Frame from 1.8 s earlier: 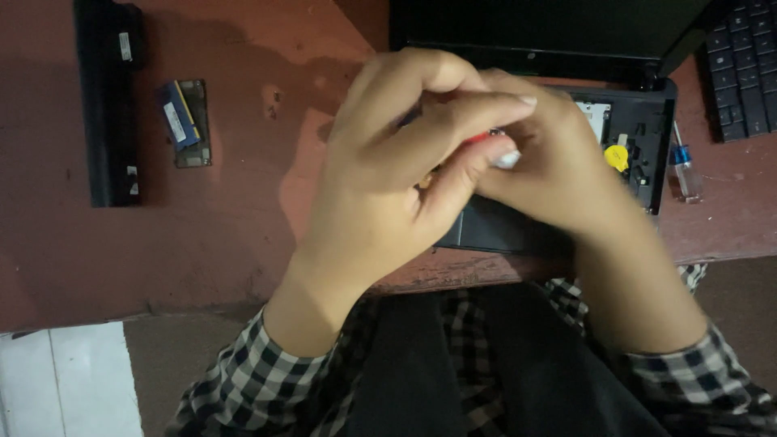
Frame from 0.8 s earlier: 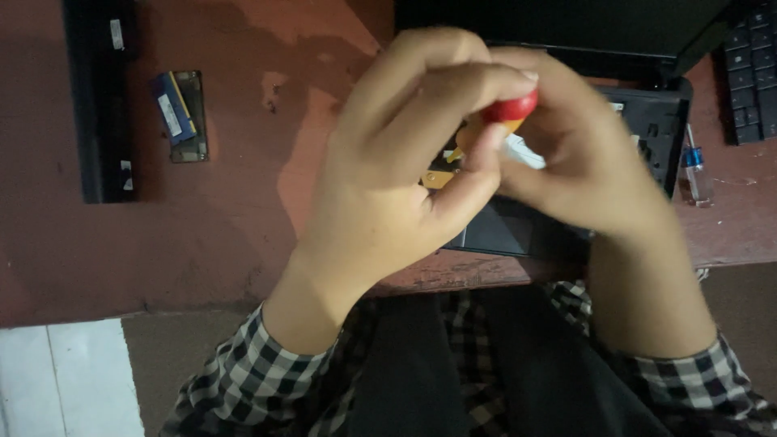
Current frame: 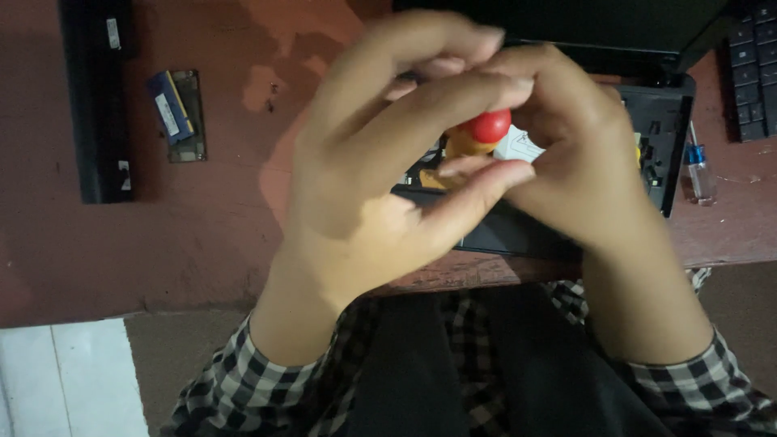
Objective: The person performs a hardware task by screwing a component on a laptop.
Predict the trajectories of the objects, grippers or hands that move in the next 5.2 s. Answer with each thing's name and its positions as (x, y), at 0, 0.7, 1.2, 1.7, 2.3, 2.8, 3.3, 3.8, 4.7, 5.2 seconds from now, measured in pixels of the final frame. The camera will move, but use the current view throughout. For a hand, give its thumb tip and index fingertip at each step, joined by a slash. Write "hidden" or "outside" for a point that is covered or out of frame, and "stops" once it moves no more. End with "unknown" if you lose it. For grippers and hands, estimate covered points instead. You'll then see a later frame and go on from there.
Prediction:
yellow screwdriver with red cap: (478, 136) (468, 147) (453, 132) (557, 136) (685, 141) (768, 197) outside outside (775, 403) outside
small black screw: (272, 108) (272, 108) (272, 108) hidden hidden hidden hidden (505, 282) (520, 286) hidden
left hand: (530, 148)/(515, 86) (542, 140)/(499, 134) (529, 131)/(491, 89) (520, 145)/(535, 122) (274, 68)/(279, 40) (241, 96)/(254, 102) (238, 92)/(246, 98) (494, 271)/(488, 279) (493, 276)/(489, 277) (503, 248)/(538, 200)
right hand: (440, 167)/(479, 87) (461, 143)/(506, 126) (464, 137)/(486, 119) (492, 133)/(537, 142) (616, 165)/(682, 105) (776, 199)/(773, 174) outside outside (728, 404)/(637, 345) outside

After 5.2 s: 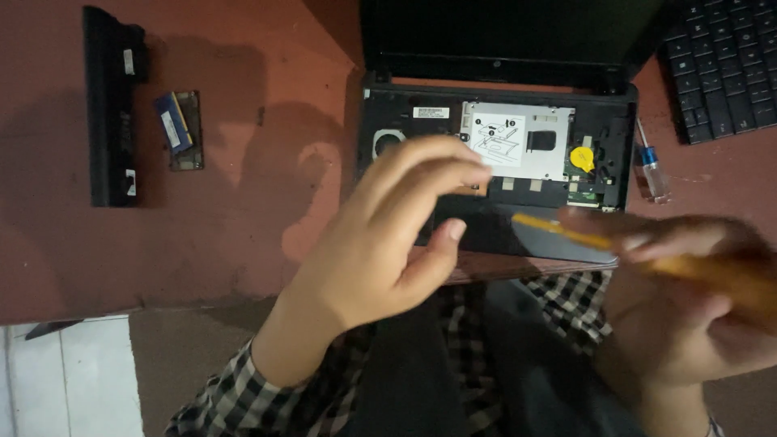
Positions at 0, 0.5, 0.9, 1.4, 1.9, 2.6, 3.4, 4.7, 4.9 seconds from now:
yellow screwdriver with red cap: (692, 267) (638, 180) (598, 169) (661, 183) (700, 276) (699, 343) (708, 328) (597, 171) (569, 181)
small black screw: hidden hidden hidden hidden (498, 231) (489, 260) hidden hidden hidden
left hand: (456, 219)/(483, 176) (499, 281)/(494, 198) (505, 275)/(500, 195) (502, 243)/(479, 194) (491, 236)/(496, 225) (486, 259)/(487, 253) (497, 280)/(494, 196) (508, 273)/(502, 201) (511, 243)/(481, 198)
right hand: (716, 298)/(766, 265) (580, 192)/(629, 156) (541, 180)/(580, 145) (606, 184)/(665, 136) (725, 304)/(701, 245) (705, 369)/(652, 317) (715, 359)/(772, 320) (530, 187)/(587, 143) (507, 200)/(527, 166)

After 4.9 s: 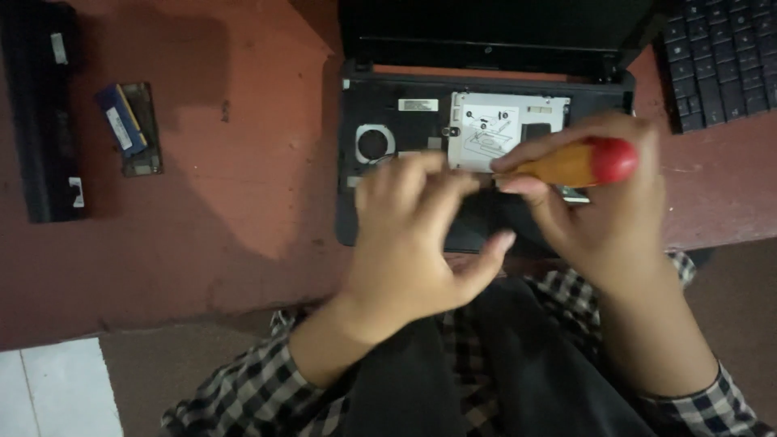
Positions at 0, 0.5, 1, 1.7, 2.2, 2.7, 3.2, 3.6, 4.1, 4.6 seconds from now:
yellow screwdriver with red cap: (568, 165) (581, 153) (566, 107) (556, 146) (570, 141) (556, 140) (542, 140) (543, 145) (553, 181) (618, 199)
left hand: (507, 236)/(473, 186) (558, 151)/(623, 131) (617, 176)/(629, 130) (596, 166)/(629, 106) (606, 158)/(629, 106) (587, 146)/(607, 125) (574, 150)/(596, 110) (512, 175)/(527, 85) (234, 87)/(228, 107) (218, 90)/(210, 79)
right hand: (501, 187)/(521, 149) (541, 157)/(557, 168) (518, 125)/(553, 130) (521, 150)/(530, 130) (516, 133)/(546, 159) (512, 157)/(543, 134) (511, 160)/(528, 155) (493, 181)/(535, 147) (505, 202)/(558, 161) (560, 212)/(621, 173)

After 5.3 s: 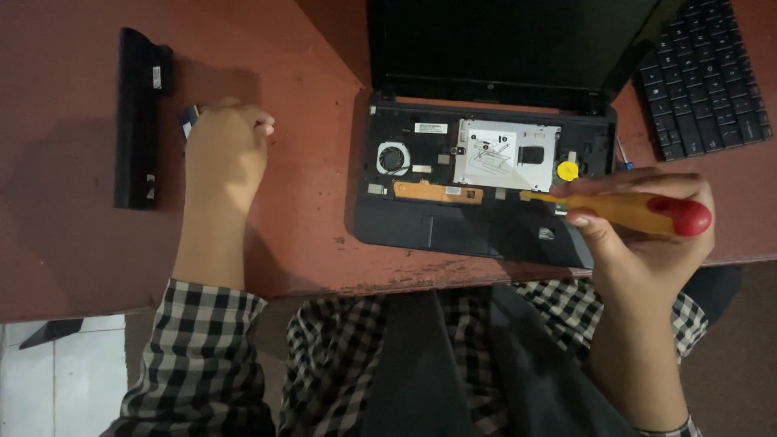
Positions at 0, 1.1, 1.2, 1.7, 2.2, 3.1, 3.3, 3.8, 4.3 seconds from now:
yellow screwdriver with red cap: (625, 210) (652, 226) (667, 246) (674, 385) (683, 386) (754, 213) (723, 153) (675, 109) (672, 113)
small black screw: hidden hidden (362, 167) (497, 259) (493, 263) hidden hidden hidden hidden
left hand: (257, 125)/(270, 127) (319, 160)/(322, 142) (345, 166)/(351, 161) (474, 249)/(477, 234) (488, 261)/(488, 255) (553, 259)/(545, 187) (574, 267)/(569, 162) (580, 256)/(570, 145) (581, 253)/(572, 150)
right hand: (569, 217)/(628, 188) (591, 222)/(649, 197) (605, 235)/(668, 208) (655, 379)/(703, 371) (664, 370)/(709, 366) (746, 214)/(736, 196) (663, 159)/(755, 116) (616, 125)/(684, 84) (614, 125)/(669, 82)

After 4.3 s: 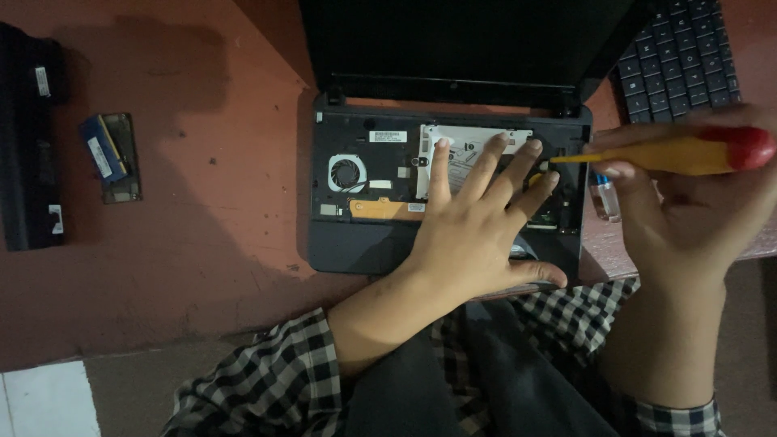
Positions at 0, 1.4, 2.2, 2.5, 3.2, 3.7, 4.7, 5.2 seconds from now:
yellow screwdriver with red cap: (674, 154) (705, 262) (691, 149) (684, 143) (683, 145) (627, 129) (709, 141) (751, 147)
left hand: (566, 287)/(556, 173) (531, 202)/(537, 194) (566, 276)/(561, 159) (567, 275)/(558, 165) (568, 272)/(558, 164) (654, 173)/(643, 81) (693, 62)/(726, 85) (748, 203)/(775, 123)
right hand: (606, 162)/(673, 119) (657, 261)/(704, 218) (624, 148)/(642, 145) (613, 145)/(626, 138) (615, 148)/(632, 160) (572, 129)/(655, 100) (646, 122)/(660, 92) (671, 134)/(709, 119)

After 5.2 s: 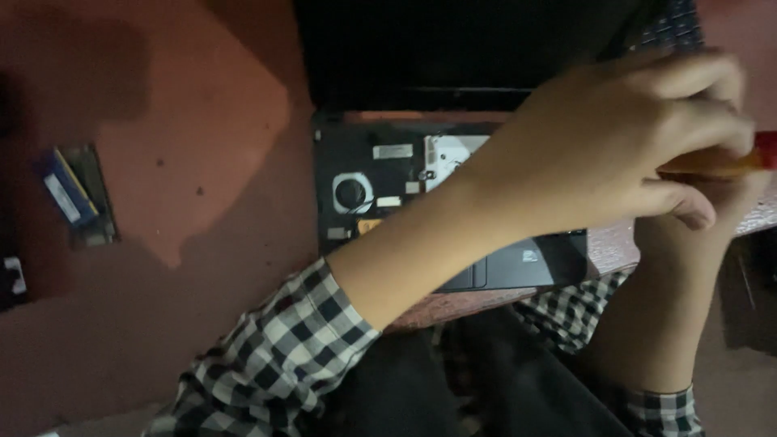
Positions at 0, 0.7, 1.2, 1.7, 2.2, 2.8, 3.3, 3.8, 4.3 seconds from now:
yellow screwdriver with red cap: (716, 159) (697, 167) (684, 176) (649, 159) (727, 201) (760, 230) (762, 358) outside outside
small black screw: (199, 191) (199, 191) (199, 191) hidden hidden hidden hidden (549, 409) (548, 384)
left hand: (718, 213)/(741, 142) (685, 158)/(756, 155) (698, 198)/(747, 180) (602, 193)/(676, 128) (187, 201)/(197, 185) (166, 200)/(178, 187) (449, 324)/(448, 322) (529, 402)/(494, 395) (537, 386)/(507, 391)
right hand: (641, 145)/(674, 130) (623, 185)/(622, 170) (628, 170)/(638, 149) (614, 178)/(646, 156) (716, 197)/(721, 181) (734, 221)/(776, 215) outside outside outside

